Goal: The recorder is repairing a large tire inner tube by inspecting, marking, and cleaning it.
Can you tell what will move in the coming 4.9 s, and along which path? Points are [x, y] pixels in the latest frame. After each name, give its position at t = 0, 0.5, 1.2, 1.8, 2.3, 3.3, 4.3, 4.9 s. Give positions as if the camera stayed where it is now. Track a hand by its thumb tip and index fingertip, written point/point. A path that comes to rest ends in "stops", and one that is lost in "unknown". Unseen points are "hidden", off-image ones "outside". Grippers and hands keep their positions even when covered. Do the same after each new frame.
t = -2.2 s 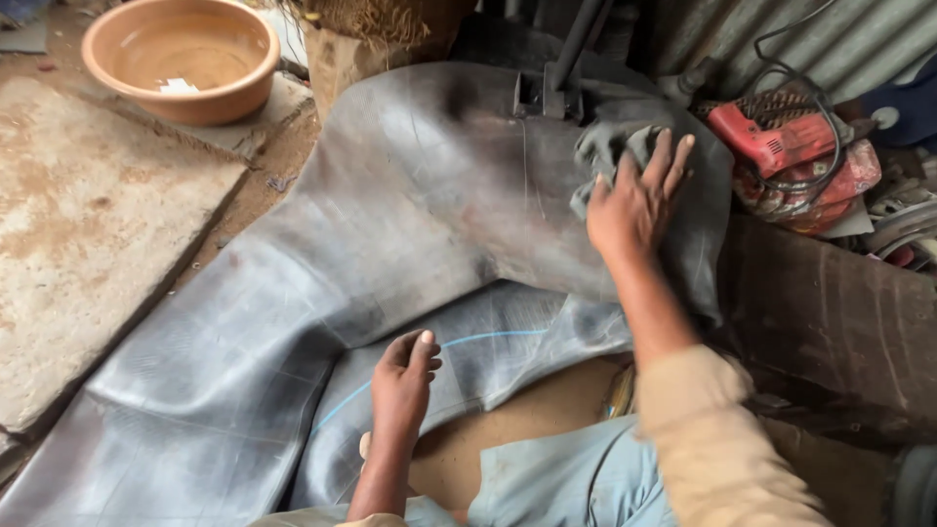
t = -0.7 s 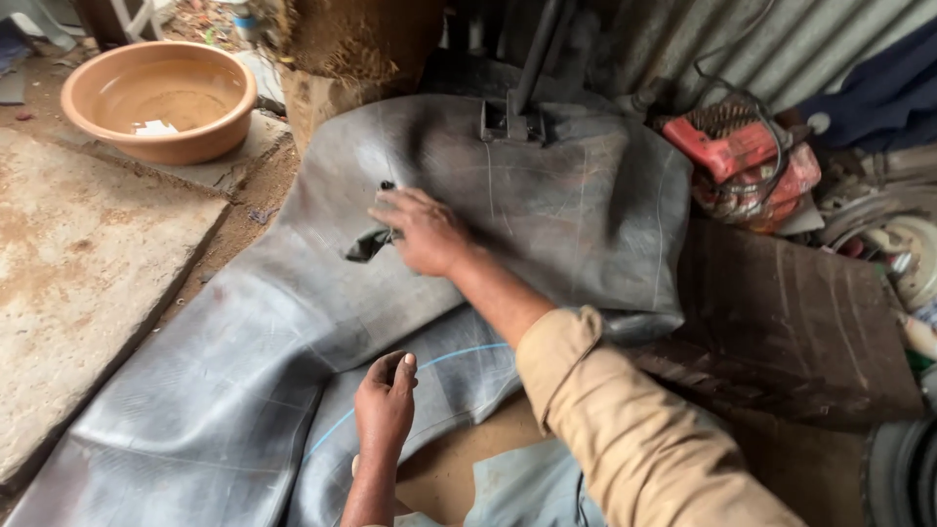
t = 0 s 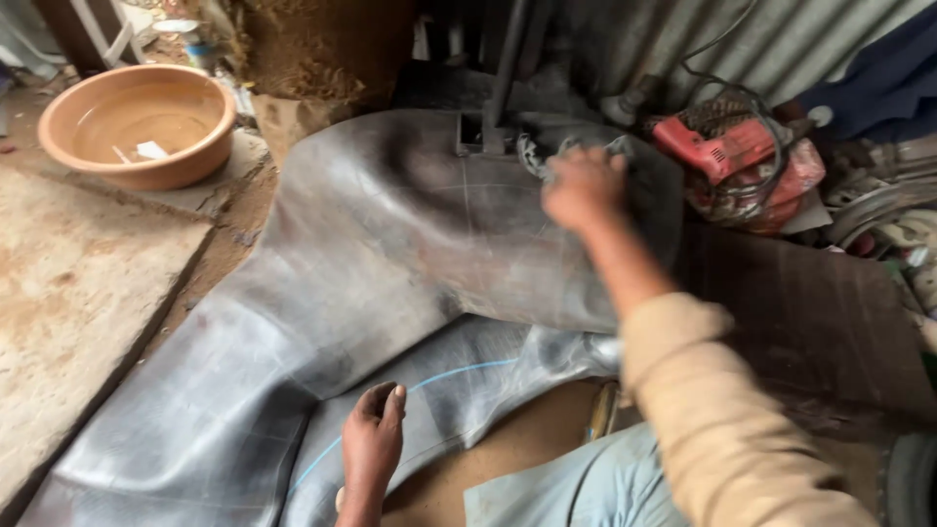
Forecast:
grey-green cloth rag: [568, 161] [464, 264] [420, 417] [378, 291] [407, 315] [392, 281] [410, 126] [447, 312]
left hand: [402, 387]/[394, 385] [381, 402]/[370, 400] [399, 397]/[402, 401] [380, 280]/[370, 281] [423, 332]/[394, 300] [402, 308]/[378, 279] [433, 150]/[435, 133] [462, 322]/[432, 314]
right hand: [556, 175]/[560, 154] [425, 308]/[396, 311] [476, 352]/[471, 338] [496, 312]/[471, 308] [498, 317]/[480, 306] [496, 318]/[472, 305] [506, 308]/[486, 298] [491, 314]/[473, 309]

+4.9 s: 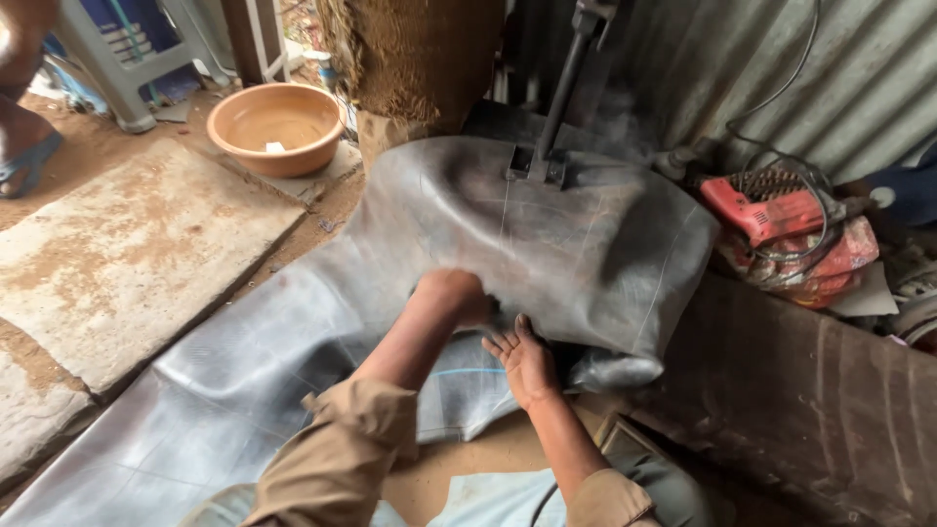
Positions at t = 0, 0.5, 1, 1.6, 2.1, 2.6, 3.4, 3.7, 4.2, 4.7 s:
grey-green cloth rag: [480, 307] [457, 378] [597, 209] [593, 153] [596, 183] [475, 195] [677, 243] [598, 285] [579, 266] [469, 392]
left hand: [491, 317]/[468, 309] [463, 419]/[439, 340] [386, 379]/[372, 364] [402, 395]/[385, 369] [400, 398]/[381, 372] [401, 393]/[384, 368] [398, 392]/[382, 373] [397, 396]/[383, 378] [382, 403]/[371, 387] [380, 402]/[369, 383]
right hand: [521, 321]/[507, 316] [461, 363]/[453, 351] [596, 200]/[604, 169] [581, 158]/[585, 140] [594, 182]/[608, 180] [458, 202]/[468, 192] [683, 228]/[708, 207] [601, 304]/[606, 272] [579, 282]/[585, 251] [448, 415]/[450, 400]

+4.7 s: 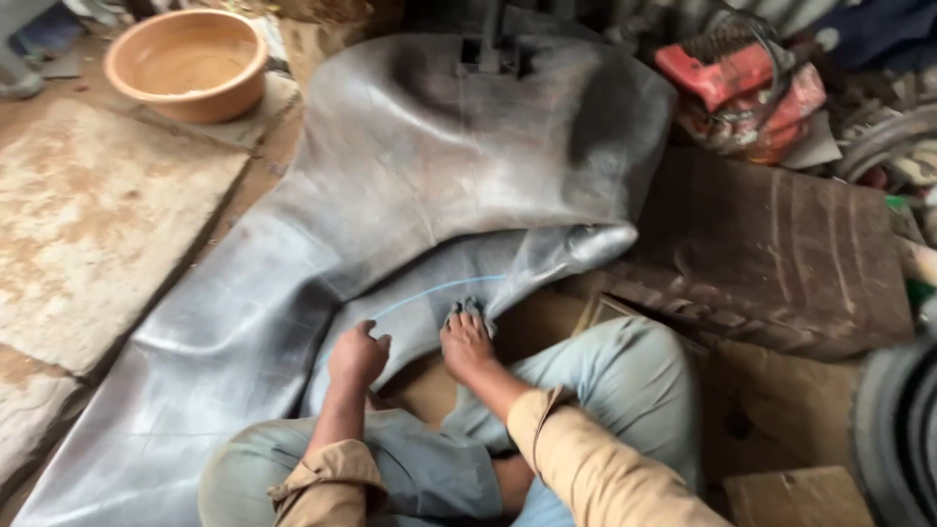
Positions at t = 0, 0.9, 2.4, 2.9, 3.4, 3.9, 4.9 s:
grey-green cloth rag: [470, 315] [484, 285] [448, 342] [469, 347] [471, 339] [463, 355] [385, 178]
left hand: [388, 338]/[372, 322] [376, 334]/[359, 325] [379, 312]/[366, 306] [383, 318]/[367, 312] [388, 327]/[375, 320] [394, 338]/[381, 328] [389, 296]/[378, 286]
right hand: [454, 340]/[453, 325] [482, 269]/[495, 260] [452, 345]/[444, 333] [488, 345]/[485, 336] [483, 339]/[475, 320] [463, 338]/[457, 317] [400, 196]/[389, 191]

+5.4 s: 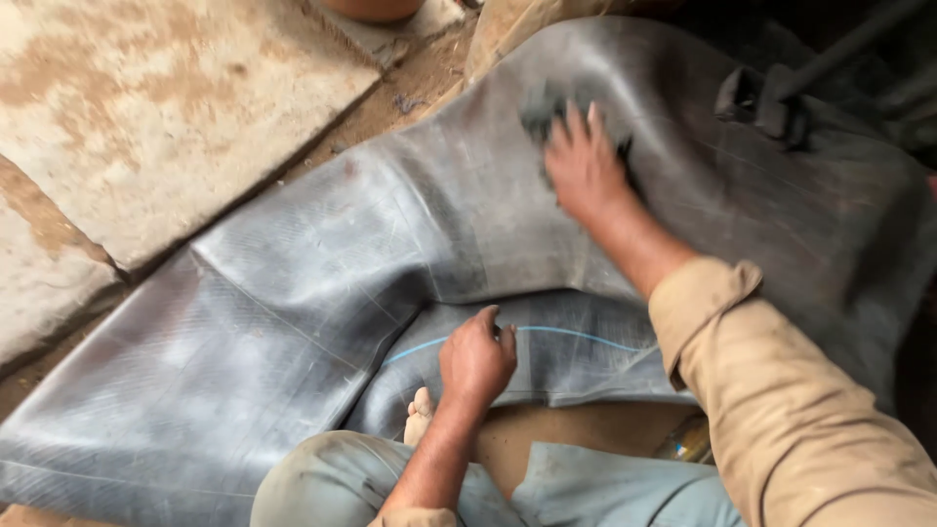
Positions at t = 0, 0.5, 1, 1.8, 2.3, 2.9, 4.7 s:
grey-green cloth rag: [559, 129] [580, 390] [593, 375] [579, 382] [573, 376] [519, 381] [487, 344]
left hand: [511, 328]/[496, 310] [505, 348]/[490, 329] [594, 431]/[585, 411] [468, 350]/[417, 292] [471, 349]/[430, 292] [530, 397]/[515, 344] [497, 354]/[480, 303]
right hand: [560, 180]/[554, 147] [597, 394]/[582, 363] [615, 366]/[607, 362] [589, 377]/[592, 353] [582, 367]/[583, 346] [591, 399]/[579, 378] unknown

